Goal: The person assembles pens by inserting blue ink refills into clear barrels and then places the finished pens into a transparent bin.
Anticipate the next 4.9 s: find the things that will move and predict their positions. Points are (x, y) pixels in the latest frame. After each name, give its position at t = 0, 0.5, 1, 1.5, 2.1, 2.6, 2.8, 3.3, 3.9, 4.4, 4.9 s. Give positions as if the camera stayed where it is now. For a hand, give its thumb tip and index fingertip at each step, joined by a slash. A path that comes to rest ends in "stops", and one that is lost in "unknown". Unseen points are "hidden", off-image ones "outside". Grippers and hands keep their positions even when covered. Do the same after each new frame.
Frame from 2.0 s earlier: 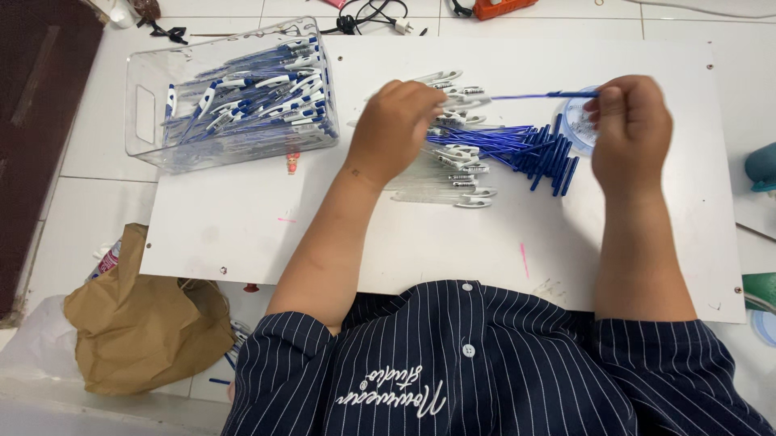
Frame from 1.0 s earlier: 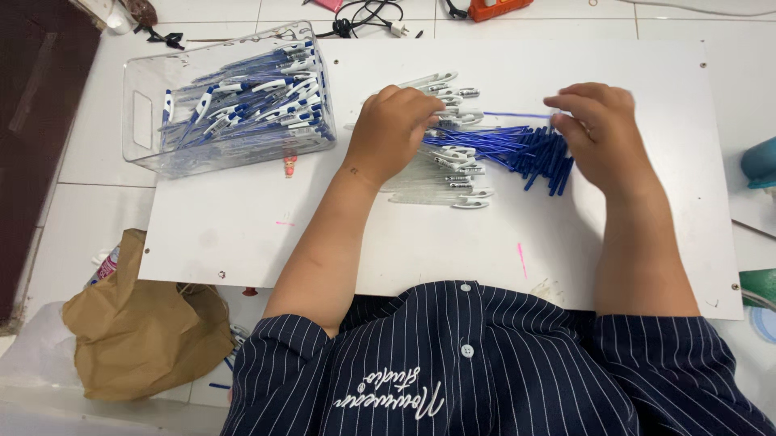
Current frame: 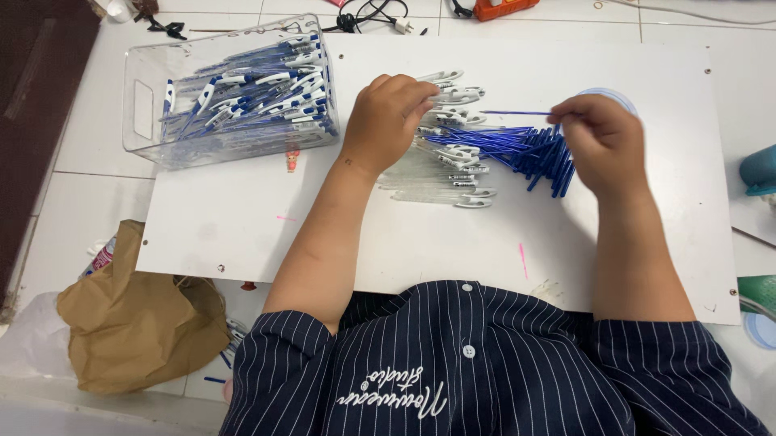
clear pen barrel with white clip: (439, 101) (439, 104) (438, 110) (424, 86) (479, 134) (421, 109) (421, 109) hidden hidden hidden hidden
thin blue ink refill: (527, 113) (497, 116) (508, 112) (501, 115) hidden hidden hidden hidden hidden hidden hidden
clear pen barrel with white clip: hidden hidden hidden hidden hidden hidden hidden hidden (312, 25) (461, 132) (468, 127)
left hand: (428, 103)/(437, 94) (442, 109)/(438, 114) (454, 122)/(454, 107) (435, 96)/(430, 105) (482, 138)/(484, 138) (418, 106)/(429, 98) (412, 108)/(429, 101) (290, 55)/(299, 36) (310, 32)/(322, 11) (465, 140)/(490, 87) (465, 138)/(484, 120)
right hand: (575, 124)/(553, 119) (538, 121)/(523, 121) (540, 120)/(526, 116) (533, 123)/(523, 115) (493, 145)/(494, 137) (611, 104)/(604, 100) (609, 111)/(604, 111) (632, 103)/(627, 103) (593, 97)/(594, 89) (514, 134)/(507, 127) (537, 120)/(527, 137)

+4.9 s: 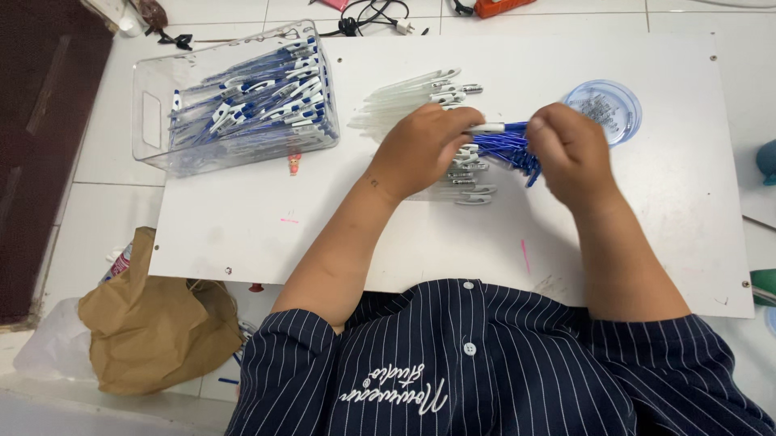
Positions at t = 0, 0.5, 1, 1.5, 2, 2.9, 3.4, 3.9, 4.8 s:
clear pen barrel with white clip: (467, 128) (441, 119) (456, 126) (423, 99) (428, 110) (468, 139) (421, 140) hidden hidden
dark blue pen plunger: (518, 126) (574, 137) hidden hidden hidden hidden hidden hidden hidden
thin blue ink refill: hidden hidden (515, 132) (506, 113) (499, 118) hidden hidden hidden hidden
left hand: (465, 139)/(482, 121) (438, 126)/(454, 115) (435, 126)/(479, 128) (418, 115)/(452, 104) (453, 120)/(453, 101) (476, 150)/(479, 148) (441, 150)/(435, 144) (322, 70)/(309, 77) (469, 128)/(473, 106)
right hand: (536, 118)/(527, 136) (589, 129)/(576, 124) (549, 107)/(534, 107) (544, 121)/(530, 126) (536, 123)/(521, 127) (506, 143)/(492, 135) (610, 104)/(605, 100) (630, 91)/(633, 97) (486, 151)/(479, 139)

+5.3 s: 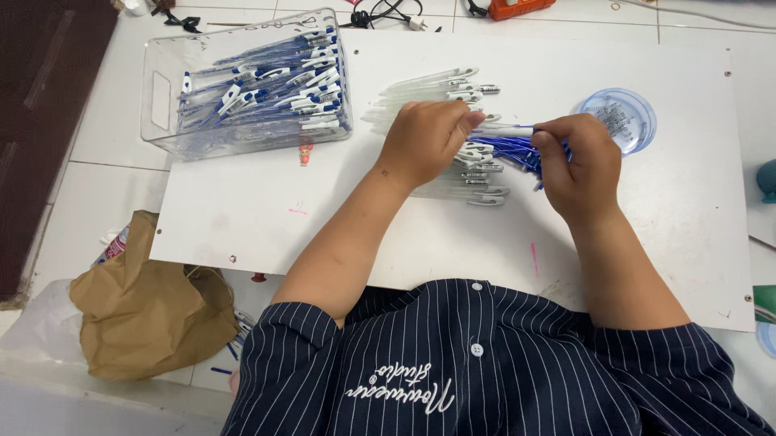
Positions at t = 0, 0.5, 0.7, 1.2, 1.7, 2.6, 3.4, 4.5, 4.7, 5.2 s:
clear pen barrel with white clip: (485, 128) (462, 120) (431, 104) (427, 101) (470, 127) (437, 98) (485, 137) (430, 127) (430, 129) hidden
dark blue pen plunger: hidden (541, 128) (567, 111) (573, 136) hidden hidden hidden hidden hidden hidden
thin blue ink refill: hidden hidden (504, 105) (512, 120) (520, 134) (511, 132) hidden hidden hidden hidden
left hand: (480, 116)/(461, 133) (473, 104)/(450, 129) (437, 84)/(418, 115) (424, 80)/(400, 110) (470, 104)/(444, 126) (457, 96)/(428, 114) (510, 145)/(482, 134) (451, 139)/(447, 139) (442, 144)/(443, 145) (366, 52)/(355, 44)
right hand: (540, 130)/(537, 129) (568, 114)/(548, 148) (605, 105)/(590, 138) (591, 140)/(581, 139) (523, 139)/(519, 124) (533, 137)/(532, 122) (527, 129)/(511, 148) (634, 94)/(620, 91) (640, 104)/(625, 93) (655, 98)/(645, 105)

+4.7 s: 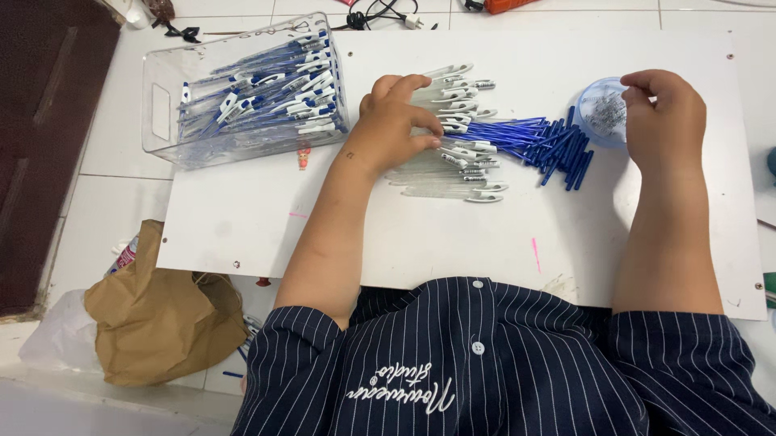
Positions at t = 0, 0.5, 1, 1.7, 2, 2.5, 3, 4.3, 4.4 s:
clear pen barrel with white clip: hidden hidden (297, 82) (430, 138) (472, 146) (495, 123) (461, 99) (432, 79) (431, 80)
dark blue pen plunger: hidden hidden hidden hidden hidden (550, 121) (597, 82) hidden hidden
thin blue ink refill: hidden hidden hidden hidden hidden hidden (500, 97) (539, 99) (539, 100)
left hand: (438, 142)/(439, 143) (356, 53)/(345, 46) (313, 57)/(311, 97) (490, 183)/(521, 92) (515, 165)/(511, 86) (462, 129)/(479, 123) (432, 110)/(450, 96) (408, 83)/(421, 75) (407, 82)/(418, 75)
right hand: (638, 92)/(623, 83) (654, 86)/(645, 94) (624, 92)/(623, 94) (481, 173)/(477, 170) (525, 136)/(519, 135) (560, 119)/(554, 118) (634, 83)/(628, 78) (584, 111)/(569, 113) (586, 112)/(568, 114)

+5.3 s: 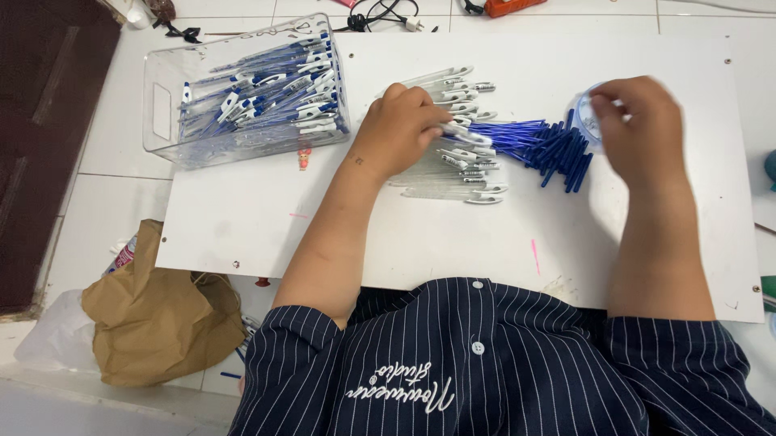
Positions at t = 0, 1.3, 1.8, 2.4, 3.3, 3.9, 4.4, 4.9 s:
clear pen barrel with white clip: hidden (293, 78) (446, 140) (465, 142) (434, 106) (460, 113) (425, 125) (444, 113)
dark blue pen plunger: hidden hidden hidden hidden (588, 93) (565, 101) (581, 125) (566, 132)
thin blue ink refill: hidden hidden hidden hidden (520, 99) (508, 109) (464, 121) hidden
left hand: (435, 132)/(447, 122) (301, 42)/(312, 82) (473, 112)/(481, 103) (471, 110)/(446, 143) (423, 81)/(405, 123) (480, 130)/(458, 114) (433, 122)/(437, 119) (435, 117)/(447, 111)
right hand: (598, 100)/(590, 95) (646, 80)/(671, 57) (499, 148)/(492, 145) (515, 142)/(515, 142) (628, 86)/(617, 91) (598, 92)/(587, 99) (600, 108)/(591, 112) (574, 111)/(566, 111)

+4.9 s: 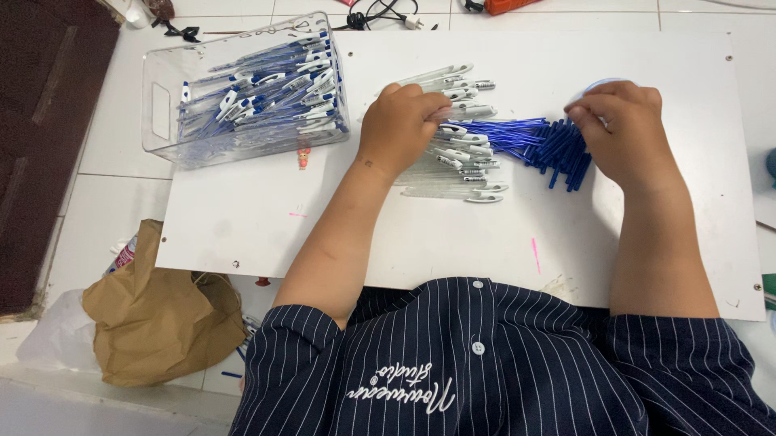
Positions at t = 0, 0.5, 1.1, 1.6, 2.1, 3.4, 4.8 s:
clear pen barrel with white clip: (444, 111) (482, 137) (466, 132) (424, 122) hidden hidden hidden
clear pen barrel with white clip: hidden hidden hidden hidden hidden (473, 131) (423, 96)
left hand: (435, 116)/(448, 109) (490, 102)/(514, 99) (415, 108)/(434, 113) (395, 130)/(433, 93) (348, 57)/(339, 69) (502, 140)/(507, 113) (422, 102)/(441, 97)
right hand: (576, 109)/(567, 110) (510, 132)/(494, 150) (523, 116)/(506, 150) (625, 66)/(629, 74) (647, 65)/(644, 102) (512, 134)/(508, 134) (591, 131)/(574, 129)

